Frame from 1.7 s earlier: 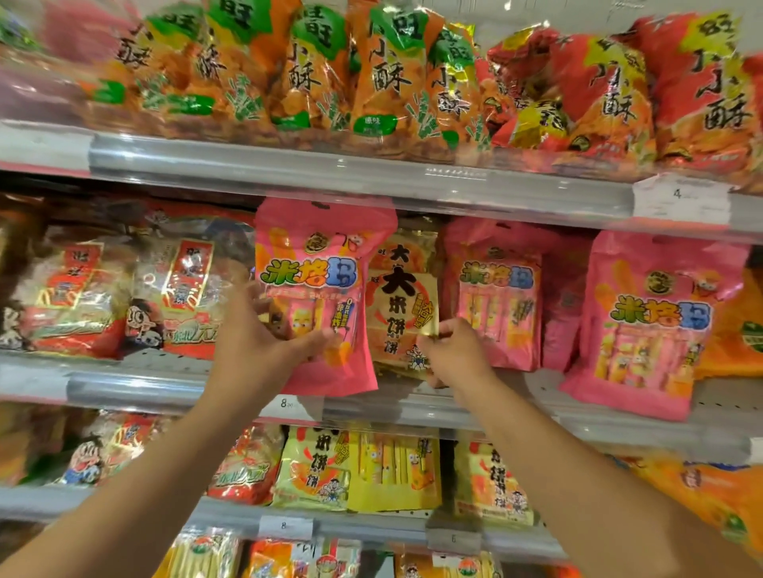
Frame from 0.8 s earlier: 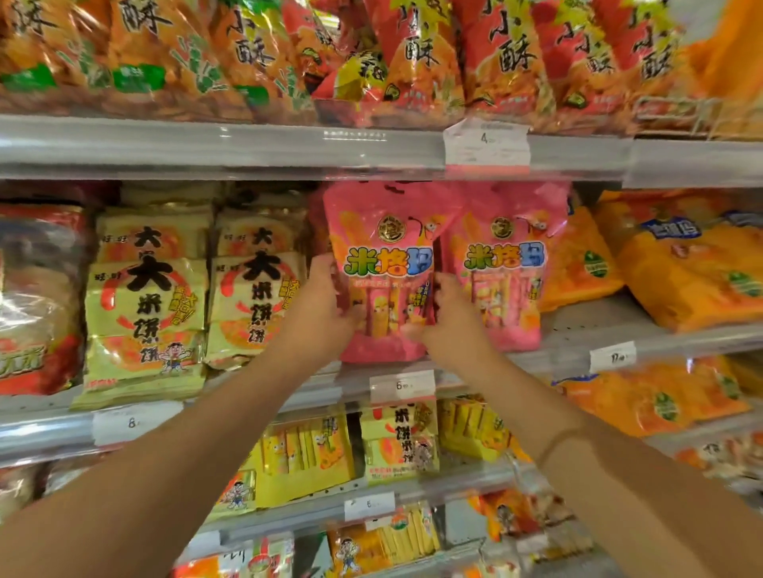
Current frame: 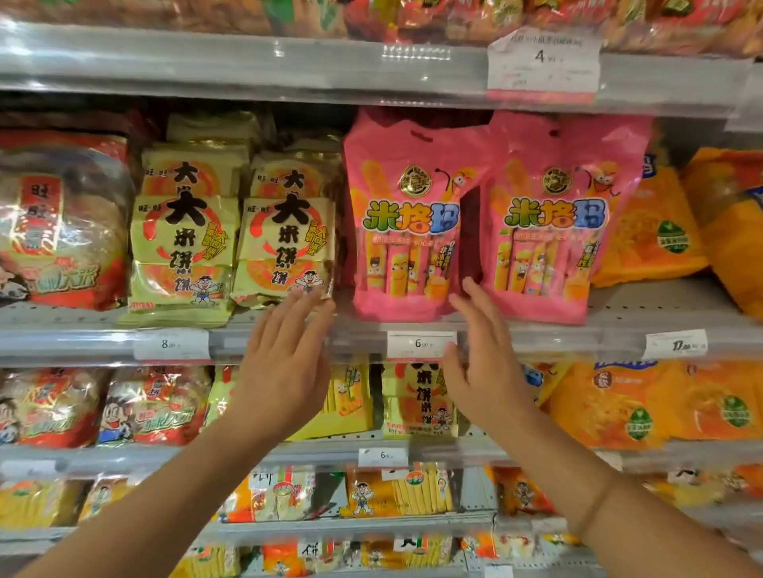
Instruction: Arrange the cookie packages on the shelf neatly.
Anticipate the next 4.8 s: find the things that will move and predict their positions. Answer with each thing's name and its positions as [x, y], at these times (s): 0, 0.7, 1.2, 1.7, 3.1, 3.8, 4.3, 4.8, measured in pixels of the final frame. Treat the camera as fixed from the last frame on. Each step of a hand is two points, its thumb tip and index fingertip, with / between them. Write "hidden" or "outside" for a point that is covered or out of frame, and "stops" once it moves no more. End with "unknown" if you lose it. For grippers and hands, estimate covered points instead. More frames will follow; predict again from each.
yellow snack stick bag: [342, 403] [342, 403] [342, 403] [330, 397] [297, 422] [438, 386] [426, 387] [421, 377]
pale green rice cracker pack: [420, 399] [420, 399] [420, 399] [421, 397] hidden [332, 390] stops
left hand: [320, 352]/[324, 307] [313, 452]/[291, 415] [327, 412]/[276, 412] [330, 403]/[291, 402] [276, 462]/[257, 442] [356, 406]/[357, 370] [304, 375]/[323, 305] [290, 380]/[320, 320]
right hand: [446, 337]/[447, 288] [430, 378]/[418, 328] [427, 453]/[421, 389] [435, 404]/[466, 391] [338, 439]/[344, 423] [444, 392]/[466, 386] [436, 396]/[453, 384] [441, 459]/[456, 417]

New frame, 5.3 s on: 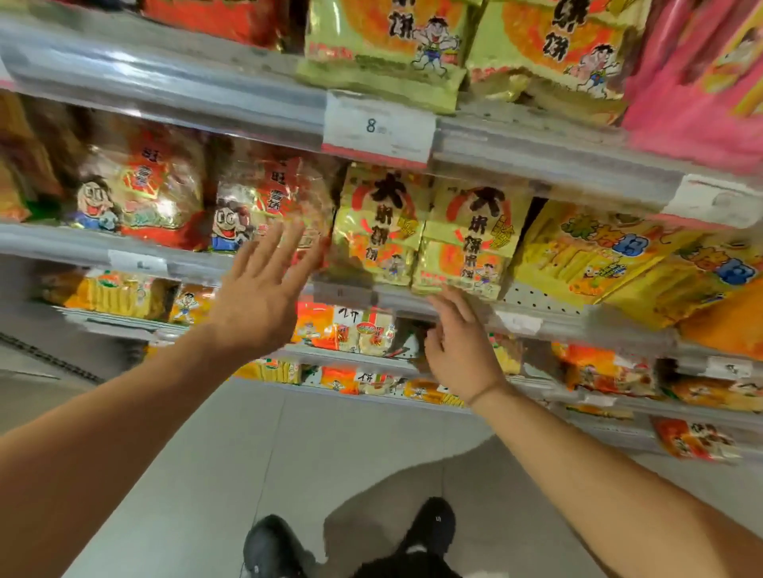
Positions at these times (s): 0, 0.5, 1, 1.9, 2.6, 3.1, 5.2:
red-orange snow cracker bag: [343, 329] [343, 329] [343, 329] [359, 320] [356, 475] outside outside
left hand: [282, 298]/[312, 240] [250, 328]/[270, 271] [271, 415]/[274, 397] [269, 400]/[276, 386] [333, 429]/[322, 403] outside/[613, 534] unknown
right hand: [432, 330]/[427, 297] [394, 365]/[403, 307] [378, 347]/[381, 336] [404, 323]/[407, 325] [415, 517]/[426, 487] outside outside

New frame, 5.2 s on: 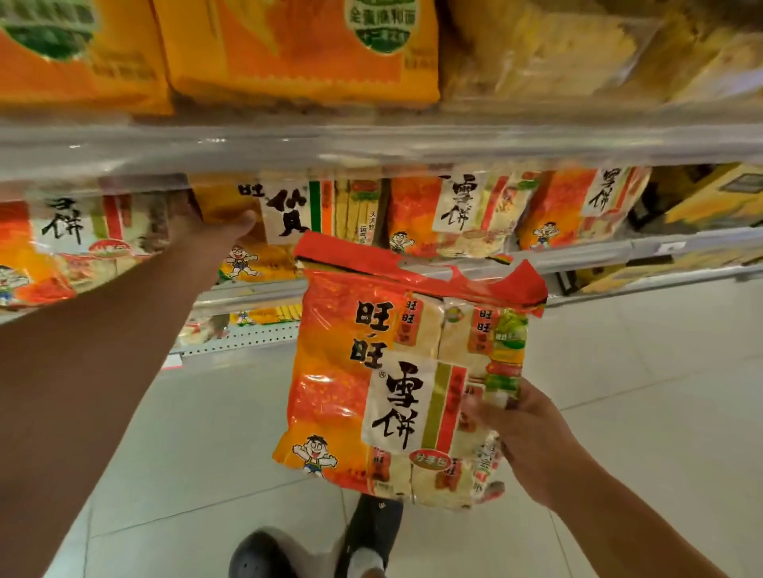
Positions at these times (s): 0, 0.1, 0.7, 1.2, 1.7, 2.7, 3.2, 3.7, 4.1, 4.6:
red-orange snow cracker bag: [405, 381] [399, 380] [428, 410] [336, 268] [288, 199] [271, 221] stops
golden senbei cracker bag: hidden [290, 223] [194, 294] [142, 484] [195, 472] outside hidden hidden hidden outside
right hand: [464, 406]/[462, 386] [461, 407]/[459, 385] [501, 445]/[483, 399] [394, 275]/[400, 252] [366, 206]/[365, 172] [175, 483]/[186, 416] unknown

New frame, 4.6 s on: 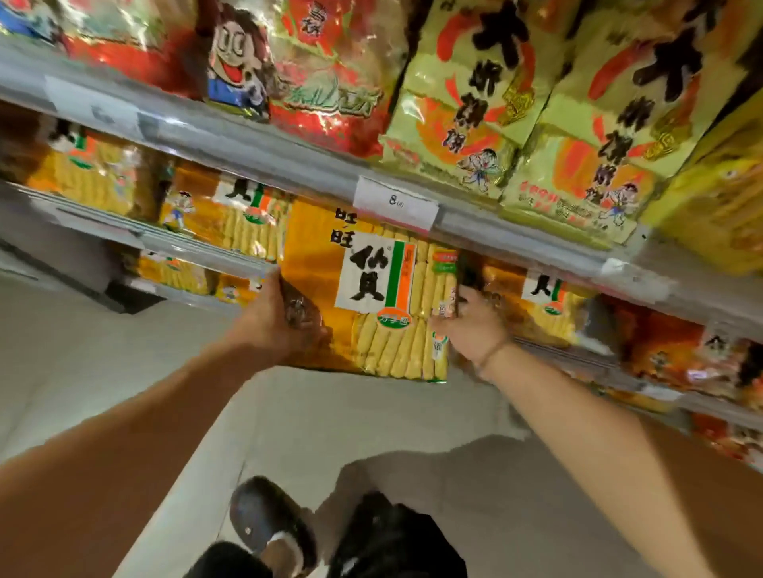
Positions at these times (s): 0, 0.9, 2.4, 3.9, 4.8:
golden senbei cracker bag: [370, 286] [394, 234] [396, 251] [396, 251] hidden
red-orange snow cracker bag: [371, 321] [371, 321] [365, 352] outside outside
left hand: [323, 332]/[293, 280] [344, 264]/[338, 231] [347, 311]/[342, 314] outside outside
right hand: [425, 321]/[433, 300] [428, 284]/[446, 261] [415, 329]/[432, 327] outside outside

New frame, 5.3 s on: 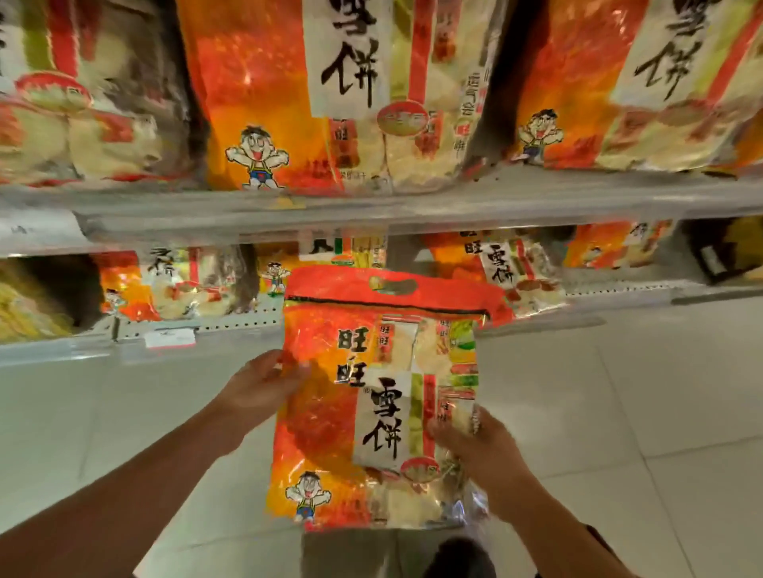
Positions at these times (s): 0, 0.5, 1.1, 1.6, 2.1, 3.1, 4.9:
red-orange snow cracker bag: [381, 399] [423, 355] [408, 323] [350, 252] [316, 251] [338, 231] [295, 247]
golden senbei cracker bag: [322, 253] [313, 245] [276, 283] [182, 412] [219, 411] [234, 398] [106, 463]
red-orange snow cracker bag: [169, 281] [169, 281] [169, 281] [169, 281] [169, 281] [169, 281] [183, 219]
left hand: [314, 364]/[311, 361] [300, 264]/[259, 251] [268, 301]/[243, 271] [163, 464]/[122, 449] [200, 467]/[163, 449] [208, 450]/[177, 428] [71, 531]/[41, 496]
right hand: [427, 432]/[433, 421] [460, 381]/[464, 361] [445, 345]/[446, 325] [385, 254]/[389, 252] [342, 272]/[352, 266] [358, 256]/[377, 241] [225, 267]/[229, 252]

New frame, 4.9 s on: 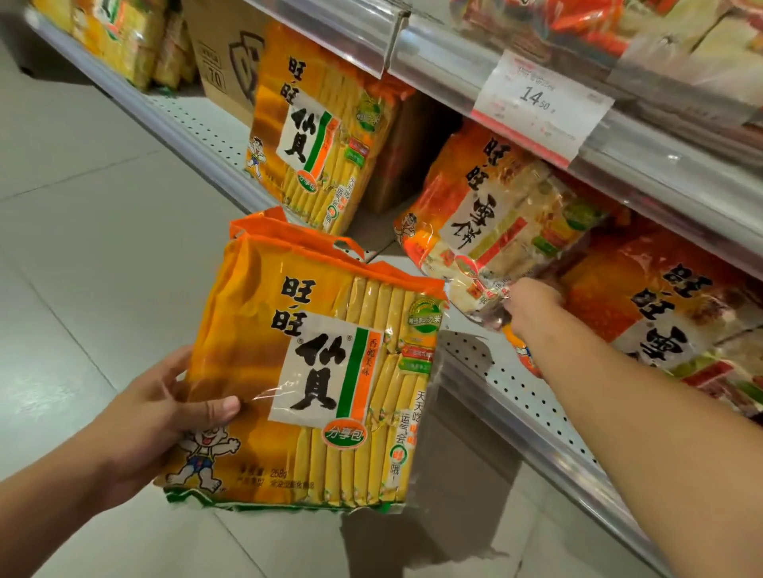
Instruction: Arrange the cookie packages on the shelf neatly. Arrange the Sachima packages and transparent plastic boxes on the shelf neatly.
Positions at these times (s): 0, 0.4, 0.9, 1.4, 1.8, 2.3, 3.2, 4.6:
golden senbei cracker bag: [312, 372] [324, 376] [322, 341] outside outside [117, 58] [202, 76] hidden
red-orange snow cracker bag: [501, 226] [493, 230] [462, 243] [462, 243] [462, 243] [462, 243] [462, 243] hidden
left hand: [238, 410]/[235, 345] [245, 410]/[248, 350] [240, 371]/[245, 322] outside outside [18, 43]/[29, 19] [153, 83]/[168, 41] unknown
right hand: [501, 291]/[506, 282] [518, 320]/[509, 313] [394, 371]/[397, 364] [23, 318]/[100, 308] outside [162, 108]/[173, 110] [229, 110]/[244, 112] unknown

